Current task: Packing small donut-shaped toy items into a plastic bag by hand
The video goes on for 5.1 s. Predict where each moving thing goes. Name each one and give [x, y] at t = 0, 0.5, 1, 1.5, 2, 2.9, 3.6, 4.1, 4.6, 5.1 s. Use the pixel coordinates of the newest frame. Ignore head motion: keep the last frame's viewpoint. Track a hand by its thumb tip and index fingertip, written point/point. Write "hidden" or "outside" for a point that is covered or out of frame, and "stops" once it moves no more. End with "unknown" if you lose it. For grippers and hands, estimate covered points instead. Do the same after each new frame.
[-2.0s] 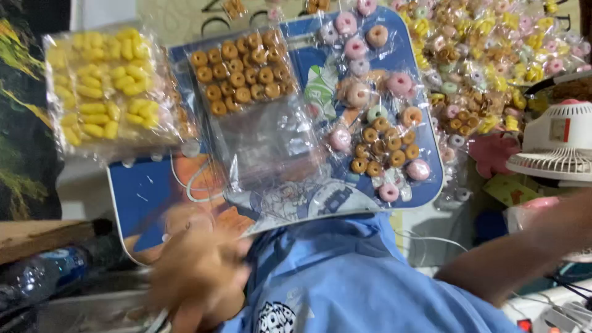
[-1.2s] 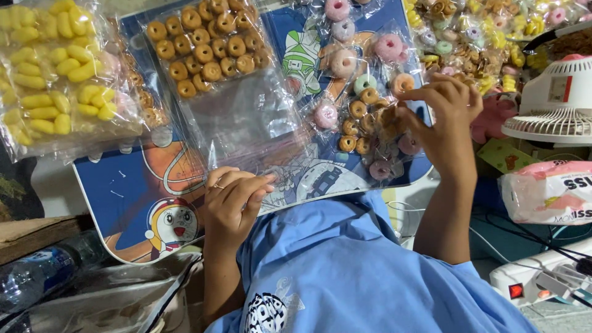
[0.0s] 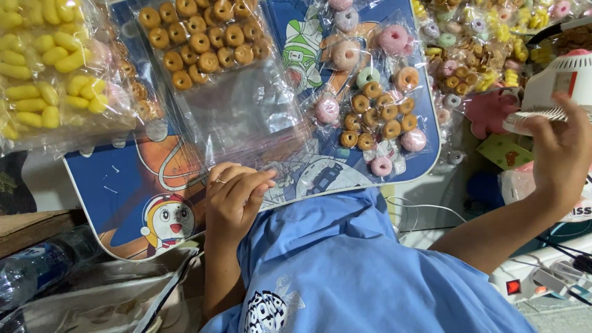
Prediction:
small packet of four brown toy donuts: [399, 117] [399, 117] [400, 118] [344, 80] [222, 94] [223, 78] [230, 84] [237, 93] [236, 95] [236, 99]
left hand: [264, 182]/[273, 173] [264, 181]/[274, 173] [261, 183]/[271, 173] [244, 148]/[240, 120] [209, 98]/[203, 88] [213, 100]/[199, 90] [230, 108]/[205, 87] [228, 107]/[213, 85] [209, 102]/[204, 90] [210, 102]/[208, 91]
right hand: [527, 121]/[566, 89] [433, 120]/[453, 82] [401, 131]/[413, 96] [347, 87]/[373, 67] [237, 100]/[245, 79] [254, 91]/[262, 72] [253, 97]/[261, 77] [254, 94]/[257, 81] [257, 87]/[262, 75] [260, 89]/[259, 80]

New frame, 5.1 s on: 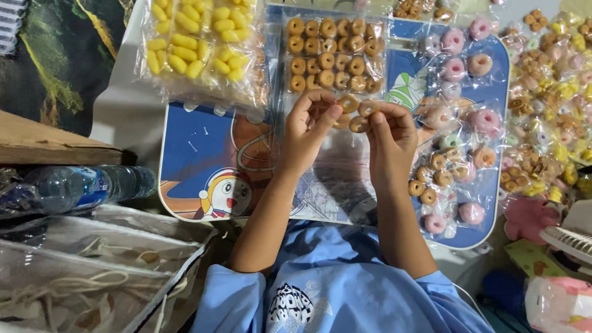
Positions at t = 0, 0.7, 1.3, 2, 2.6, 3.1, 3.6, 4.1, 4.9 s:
small packet of four brown toy donuts: [354, 114] [351, 121] [351, 122] [357, 120] [350, 110] [347, 112] [349, 115] [350, 116] [376, 127]
left hand: [341, 107]/[337, 99] [338, 107]/[340, 101] [338, 108]/[337, 101] [348, 116]/[343, 101] [344, 113]/[338, 100] [351, 118]/[343, 98] [353, 118]/[346, 98] [357, 121]/[349, 100] [314, 148]/[316, 145]
right hand: [376, 113]/[377, 107] [380, 118]/[380, 115] [373, 117]/[376, 116] [379, 117]/[383, 109] [364, 118]/[380, 103] [354, 122]/[361, 115] [359, 121]/[362, 116] [362, 121]/[366, 105] [376, 144]/[417, 110]

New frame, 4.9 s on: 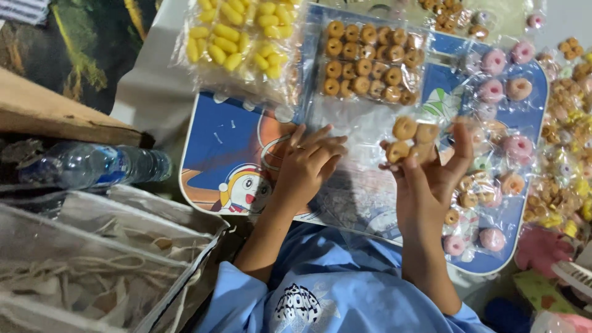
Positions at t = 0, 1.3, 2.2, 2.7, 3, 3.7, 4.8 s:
small packet of four brown toy donuts: [413, 142] [346, 176] [358, 152] [339, 129] [337, 128] [333, 116] [343, 116]
left hand: [342, 155]/[345, 152] [346, 152]/[342, 153] [334, 154]/[331, 154] [334, 156]/[331, 154] [329, 153]/[330, 151] [332, 154]/[335, 153] [338, 159]/[340, 154]
right hand: [410, 160]/[458, 130] [360, 200]/[356, 163] [351, 205]/[355, 170] [330, 184]/[333, 150] [336, 180]/[340, 146] [335, 168]/[338, 128] [341, 167]/[338, 144]

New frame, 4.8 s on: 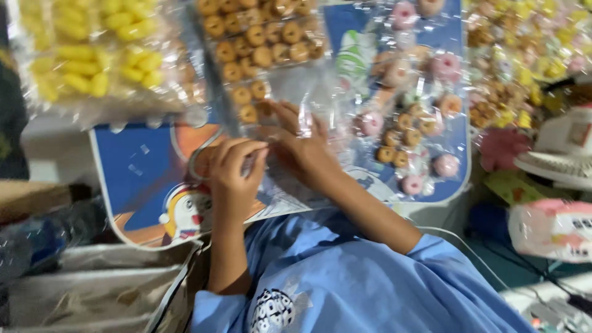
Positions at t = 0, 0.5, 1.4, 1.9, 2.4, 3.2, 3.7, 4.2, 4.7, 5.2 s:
small packet of four brown toy donuts: [253, 102] [205, 115] stops
small packet of four brown toy donuts: [413, 122] [413, 122] [417, 127] [386, 85] [291, 67] [279, 64] [276, 77] [277, 88] [295, 64] [311, 84]
left hand: [265, 149]/[264, 145] [255, 155]/[257, 154] [251, 179]/[264, 157] [297, 142]/[281, 93] [281, 80]/[279, 86] [275, 84]/[268, 90] [286, 98]/[277, 95] [283, 102]/[274, 91] [288, 101]/[281, 80] [297, 100]/[302, 90]
right hand: [275, 154]/[261, 132] [403, 140]/[407, 117] [417, 139]/[453, 99] [384, 105]/[423, 59] [300, 92]/[310, 61] [316, 75]/[316, 66] [319, 93]/[320, 81] [316, 95]/[319, 81] [329, 84]/[337, 75] [330, 84]/[326, 74]

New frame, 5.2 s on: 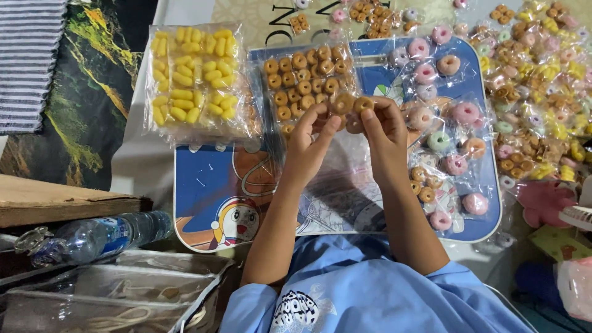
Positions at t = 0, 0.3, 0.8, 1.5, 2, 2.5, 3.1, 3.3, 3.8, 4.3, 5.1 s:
small packet of four brown toy donuts: [350, 112] [344, 115] [340, 120] [339, 124] [341, 122] [341, 122] [341, 124] [342, 126] [343, 123] [339, 124] [338, 112]
left hand: [339, 117]/[343, 113] [337, 117]/[335, 109] [334, 116]/[332, 104] [327, 111]/[329, 104] [335, 113]/[336, 106] [335, 112]/[337, 112] [334, 113]/[334, 116] [336, 115]/[334, 116] [343, 120]/[332, 104] [334, 115]/[333, 112] [331, 119]/[326, 103]
right hand: [365, 110]/[362, 104] [362, 110]/[357, 105] [358, 108]/[356, 107] [352, 114]/[355, 107] [347, 117]/[349, 114] [348, 112]/[350, 110] [347, 112]/[347, 111] [348, 113]/[348, 111] [353, 115]/[355, 111] [345, 117]/[345, 116] [345, 120]/[348, 105]

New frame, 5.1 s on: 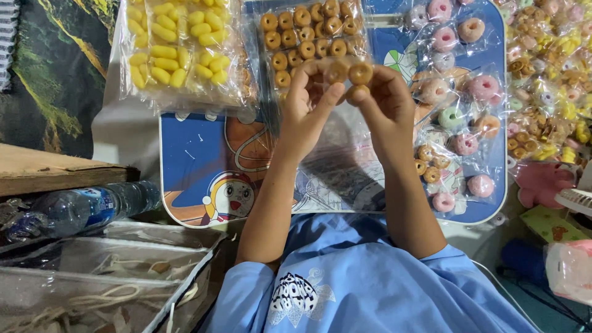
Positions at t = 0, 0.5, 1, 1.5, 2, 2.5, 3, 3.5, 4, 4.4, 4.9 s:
small packet of four brown toy donuts: [348, 80] [347, 78] [339, 68] [337, 73] [336, 82] [341, 84] [366, 75] [346, 64] [343, 70] [333, 78] [343, 83]
left hand: [340, 89]/[334, 70] [329, 86]/[334, 72] [334, 83]/[330, 68] [334, 80]/[325, 71] [340, 90]/[328, 71] [337, 87]/[332, 73] [325, 85]/[331, 71] [333, 85]/[320, 72] [335, 87]/[331, 76] [334, 86]/[328, 73] [342, 94]/[336, 77]
right hand: [356, 91]/[360, 73] [364, 89]/[375, 78] [370, 85]/[370, 61] [351, 89]/[358, 72] [356, 89]/[359, 76] [357, 88]/[358, 78] [368, 88]/[375, 90] [375, 87]/[385, 66] [359, 91]/[370, 76] [348, 96]/[359, 79] [357, 92]/[367, 75]

